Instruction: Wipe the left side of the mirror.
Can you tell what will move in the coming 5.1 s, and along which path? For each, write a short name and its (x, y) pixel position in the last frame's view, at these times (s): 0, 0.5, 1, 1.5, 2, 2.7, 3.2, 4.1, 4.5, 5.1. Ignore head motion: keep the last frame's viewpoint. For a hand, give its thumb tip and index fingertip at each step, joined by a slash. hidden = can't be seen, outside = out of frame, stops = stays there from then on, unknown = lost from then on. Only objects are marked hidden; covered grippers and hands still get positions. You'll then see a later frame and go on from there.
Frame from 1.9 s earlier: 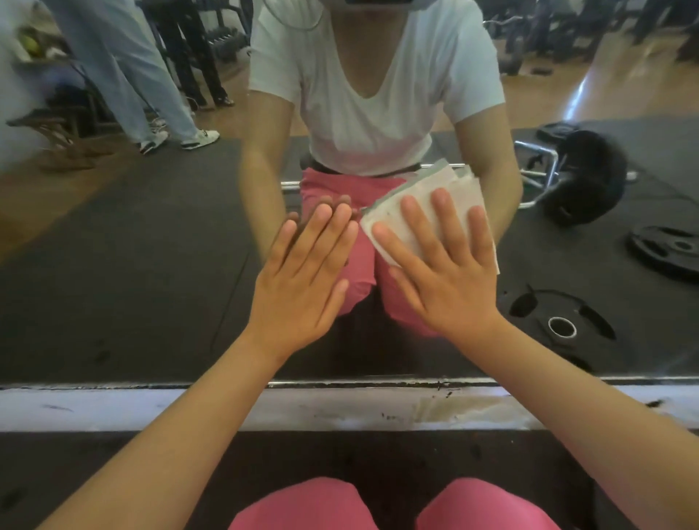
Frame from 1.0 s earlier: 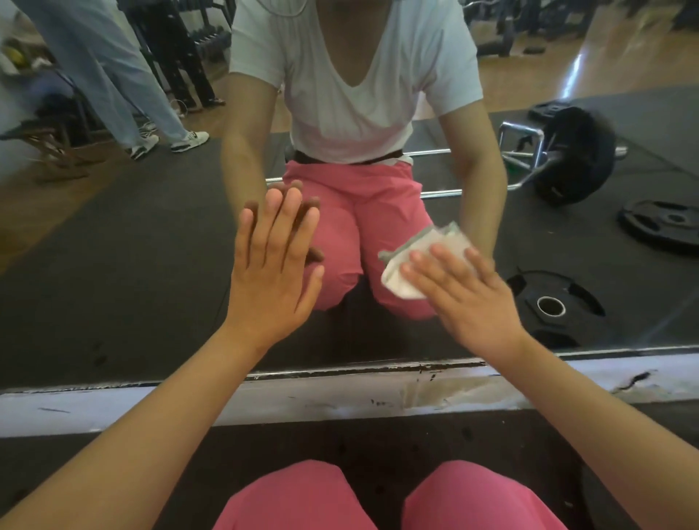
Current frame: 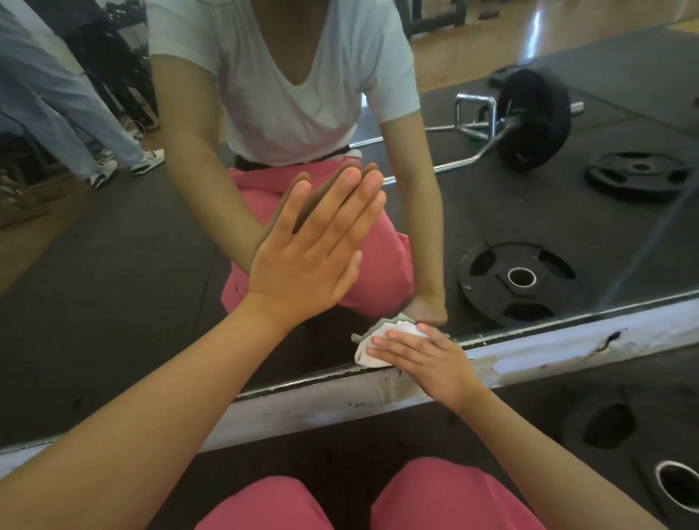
folded white paper towel: (393, 343) (478, 324) (459, 323) (506, 207) (525, 302) (542, 148) outside (590, 289) (677, 37) outside
left hand: (349, 238)/(375, 182) (353, 239)/(375, 183) (351, 237)/(374, 183) (353, 239)/(376, 184) (353, 238)/(374, 183) (370, 235)/(387, 168) (462, 160)/(513, 82) (462, 165)/(520, 87) (478, 159)/(528, 59) unknown
right hand: (412, 346)/(373, 338) (469, 319)/(512, 307) (461, 309)/(496, 314) (479, 207)/(529, 179) (534, 298)/(563, 302) (491, 151)/(538, 99) (678, 104)/outside (596, 268)/(624, 282) (604, 11)/outside unknown

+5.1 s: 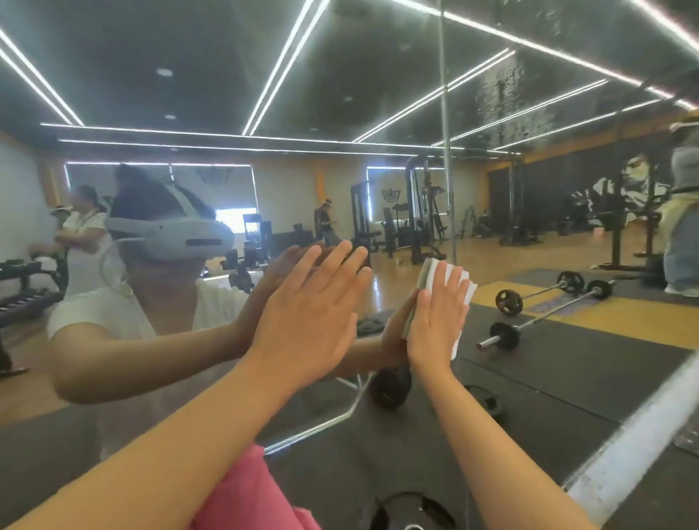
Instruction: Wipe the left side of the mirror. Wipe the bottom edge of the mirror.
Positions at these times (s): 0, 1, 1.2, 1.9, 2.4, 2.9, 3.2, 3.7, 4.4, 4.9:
folded white paper towel: (446, 306) (462, 48) (463, 18) outside outside outside outside outside outside outside
left hand: (346, 309)/(354, 264) (392, 7)/outside (387, 18)/outside outside outside outside outside outside outside outside
right hand: (431, 289)/(444, 261) (443, 41)/(460, 24) (441, 9)/outside outside outside outside outside outside outside outside

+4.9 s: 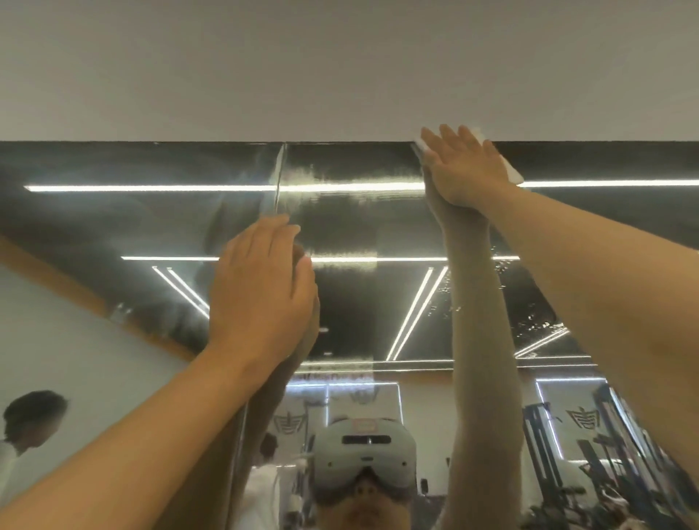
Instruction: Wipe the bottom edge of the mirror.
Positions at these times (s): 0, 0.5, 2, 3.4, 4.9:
folded white paper towel: (471, 158) (536, 165) (628, 360) (517, 274) (433, 237)
left hand: (300, 258)/(293, 231) (303, 270)/(294, 238) (301, 273)/(292, 241) stops
right hand: (432, 148)/(426, 128) (495, 155)/(502, 142) (558, 387)/(545, 318) (479, 287)/(453, 252) (391, 242)/(373, 215)

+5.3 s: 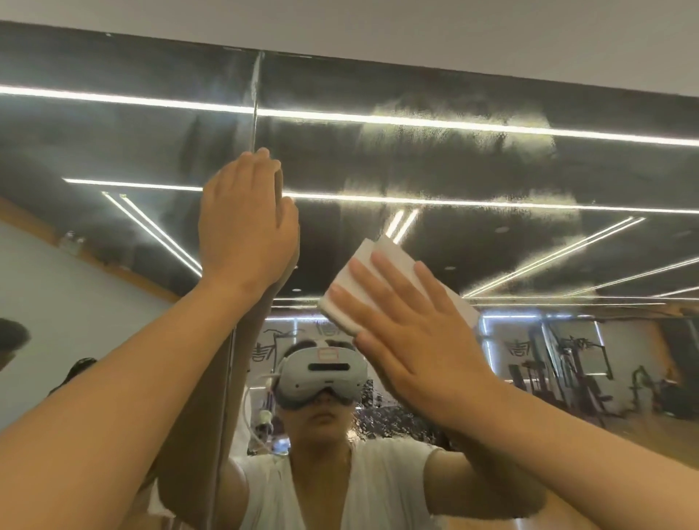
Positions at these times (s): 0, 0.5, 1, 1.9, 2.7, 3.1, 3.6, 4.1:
folded white paper towel: (395, 297) (369, 176) (395, 155) (364, 323) (298, 342) (292, 340) (393, 338) (578, 325)
left hand: (277, 195)/(272, 168) (274, 193)/(273, 168) (274, 192)/(273, 168) (222, 403)/(208, 333) (224, 403)/(210, 336) (224, 402)/(211, 334) (290, 431)/(285, 351) (327, 415)/(314, 342)
right hand: (360, 327)/(335, 285) (330, 180)/(318, 147) (363, 149)/(354, 117) (308, 343)/(315, 286) (242, 332)/(264, 275) (247, 339)/(262, 281) (350, 326)/(358, 271) (540, 301)/(545, 254)

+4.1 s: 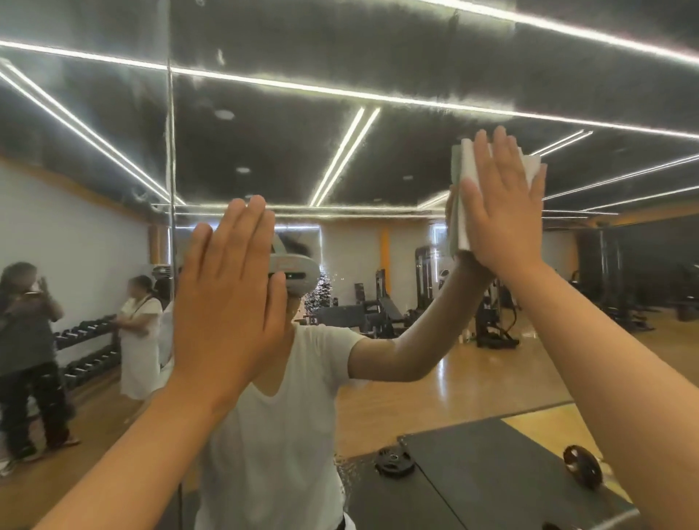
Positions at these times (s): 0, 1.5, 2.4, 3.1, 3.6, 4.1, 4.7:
folded white paper towel: (497, 197) (500, 404) (470, 307) (431, 318) (413, 267) (371, 407) (340, 228)
left hand: (273, 267)/(257, 204) (271, 267)/(257, 204) (273, 266)/(257, 206) (272, 266)/(256, 207) (269, 267)/(256, 207) (270, 267)/(259, 210) (204, 326)/(178, 262)
right hand: (469, 174)/(482, 132) (460, 407)/(485, 354) (443, 305)/(450, 257) (406, 328)/(395, 281) (384, 271)/(381, 223) (352, 449)/(326, 402) (319, 249)/(298, 206)

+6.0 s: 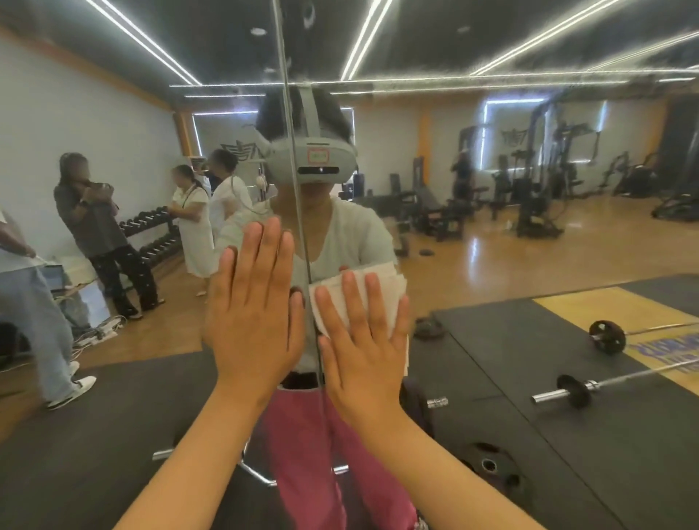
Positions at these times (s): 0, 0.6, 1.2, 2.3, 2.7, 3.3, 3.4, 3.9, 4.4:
folded white paper towel: (362, 320) (444, 288) (609, 271) (628, 328) (606, 374) (575, 420) (578, 397) (575, 297) (571, 303)
left hand: (291, 282)/(274, 223) (291, 284)/(274, 225) (340, 327)/(314, 276) (333, 318)/(305, 269) (340, 323)/(313, 275) stops
right hand: (327, 324)/(326, 277) (419, 306)/(413, 266) (574, 281)/(582, 240) (596, 333)/(627, 298) (581, 377)/(615, 347) (578, 408)/(601, 405) (579, 384)/(609, 381) (561, 279)/(603, 267) (569, 300)/(608, 281)

